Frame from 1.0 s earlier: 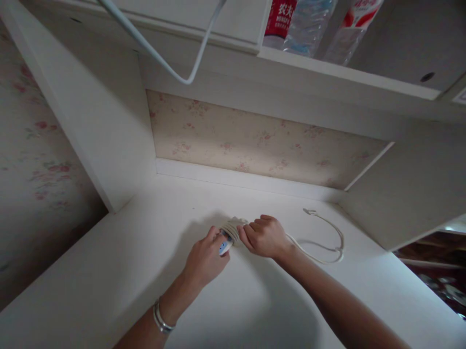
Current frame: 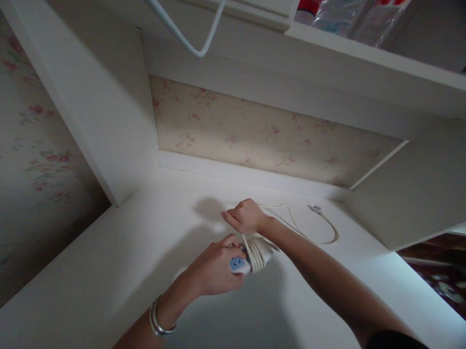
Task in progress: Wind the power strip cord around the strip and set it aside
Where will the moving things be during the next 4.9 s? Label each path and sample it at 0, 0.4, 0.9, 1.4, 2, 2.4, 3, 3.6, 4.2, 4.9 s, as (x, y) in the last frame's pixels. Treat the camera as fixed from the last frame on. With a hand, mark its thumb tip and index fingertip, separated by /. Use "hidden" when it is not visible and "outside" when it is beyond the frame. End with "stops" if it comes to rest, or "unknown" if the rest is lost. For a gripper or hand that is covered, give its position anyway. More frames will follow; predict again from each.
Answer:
white and blue power strip with cord: (253, 258) (261, 270) (226, 216) (243, 254) (264, 272) (242, 232) (244, 241) (259, 269) (250, 241) (233, 230)
left hand: (241, 276)/(249, 266) (247, 292)/(255, 276) (224, 231)/(224, 224) (235, 259)/(240, 255) (250, 293)/(255, 282) (236, 250)/(231, 248) (234, 255)/(237, 260) (247, 283)/(238, 288) (246, 259)/(235, 272) (223, 249)/(226, 248)
right hand: (222, 214)/(233, 222) (235, 218)/(244, 230) (250, 239)/(255, 247) (235, 230)/(246, 235) (240, 214)/(246, 225) (254, 241)/(258, 247) (245, 238)/(256, 245) (229, 218)/(238, 225) (255, 224)/(261, 231) (256, 236)/(263, 243)

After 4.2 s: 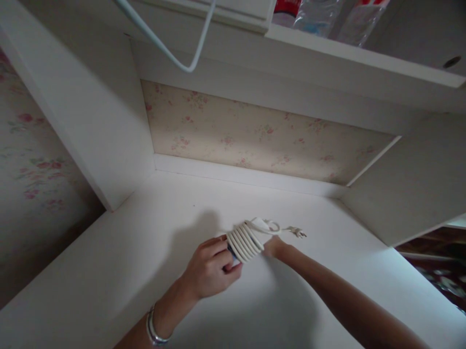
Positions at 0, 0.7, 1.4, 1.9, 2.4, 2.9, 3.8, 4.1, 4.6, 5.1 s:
white and blue power strip with cord: (244, 242) (228, 231) (231, 243) (248, 250) (262, 270) (245, 237) (246, 236) (248, 240) (249, 241) (248, 237)
left hand: (238, 260)/(228, 274) (218, 251)/(220, 250) (220, 257)/(224, 246) (231, 267)/(231, 265) (240, 289)/(240, 277) (232, 256)/(231, 243) (237, 254)/(243, 238) (244, 268)/(252, 248) (247, 273)/(254, 254) (250, 275)/(259, 265)
right hand: (250, 225)/(257, 231) (251, 237)/(258, 244) (227, 218)/(237, 223) (216, 208)/(228, 212) (234, 211)/(241, 224) unknown

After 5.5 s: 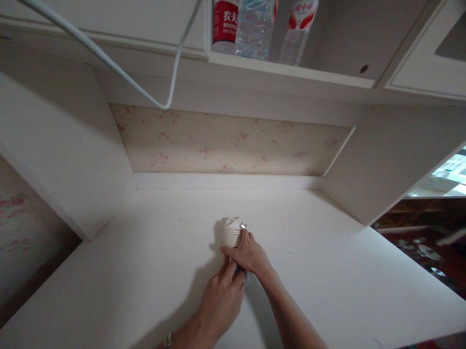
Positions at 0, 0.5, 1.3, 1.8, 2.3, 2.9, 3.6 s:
white and blue power strip with cord: (233, 241) (252, 230) (277, 214) (273, 224) (276, 225) (282, 217) (299, 205)
right hand: (224, 247)/(240, 230) (249, 229)/(256, 219) (272, 220)/(277, 207) (267, 231)/(276, 213) (267, 234)/(276, 215) (276, 223)/(285, 210) (294, 208)/(305, 200)

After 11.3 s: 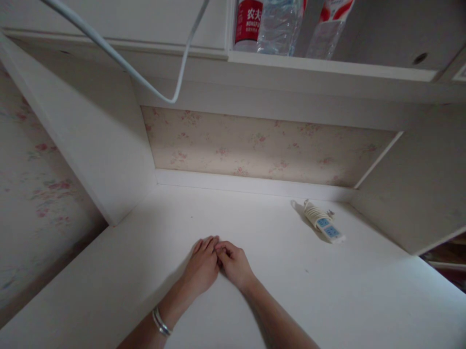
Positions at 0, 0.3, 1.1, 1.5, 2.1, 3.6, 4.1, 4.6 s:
white and blue power strip with cord: (323, 223) (323, 223) (323, 223) (323, 223) (323, 223) (223, 220) (212, 230) (215, 235)
left hand: (217, 258)/(224, 244) (217, 258)/(224, 244) (217, 259)/(223, 244) (217, 258)/(223, 245) (221, 256)/(225, 247) (227, 260)/(230, 236) (220, 245)/(222, 235) (213, 248)/(217, 240)
right hand: (219, 248)/(213, 249) (219, 246)/(212, 239) (219, 246)/(214, 237) (220, 246)/(216, 235) (232, 237)/(227, 236) (226, 228)/(238, 215) (222, 233)/(222, 229) (239, 225)/(231, 231)

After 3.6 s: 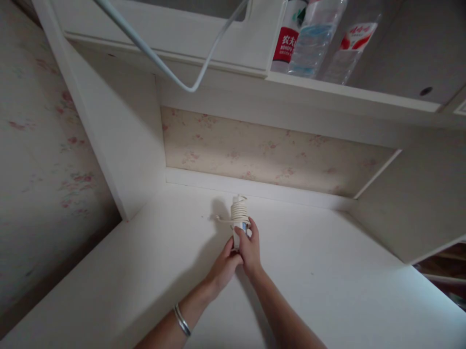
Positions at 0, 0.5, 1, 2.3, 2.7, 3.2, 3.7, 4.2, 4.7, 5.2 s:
white and blue power strip with cord: (240, 221) (232, 230) (234, 235) (253, 245) (243, 246) (232, 229) (244, 241) (230, 225) (242, 247) (237, 234)
left hand: (244, 259)/(245, 237) (236, 245)/(236, 236) (229, 248)/(231, 240) (237, 245)/(241, 252) (237, 245)/(239, 251) (224, 231)/(226, 233) (235, 243)/(238, 247) (220, 228)/(221, 234) (233, 246)/(236, 252) (225, 234)/(229, 241)
right hand: (240, 229)/(250, 218) (237, 234)/(235, 230) (252, 227)/(242, 233) unknown

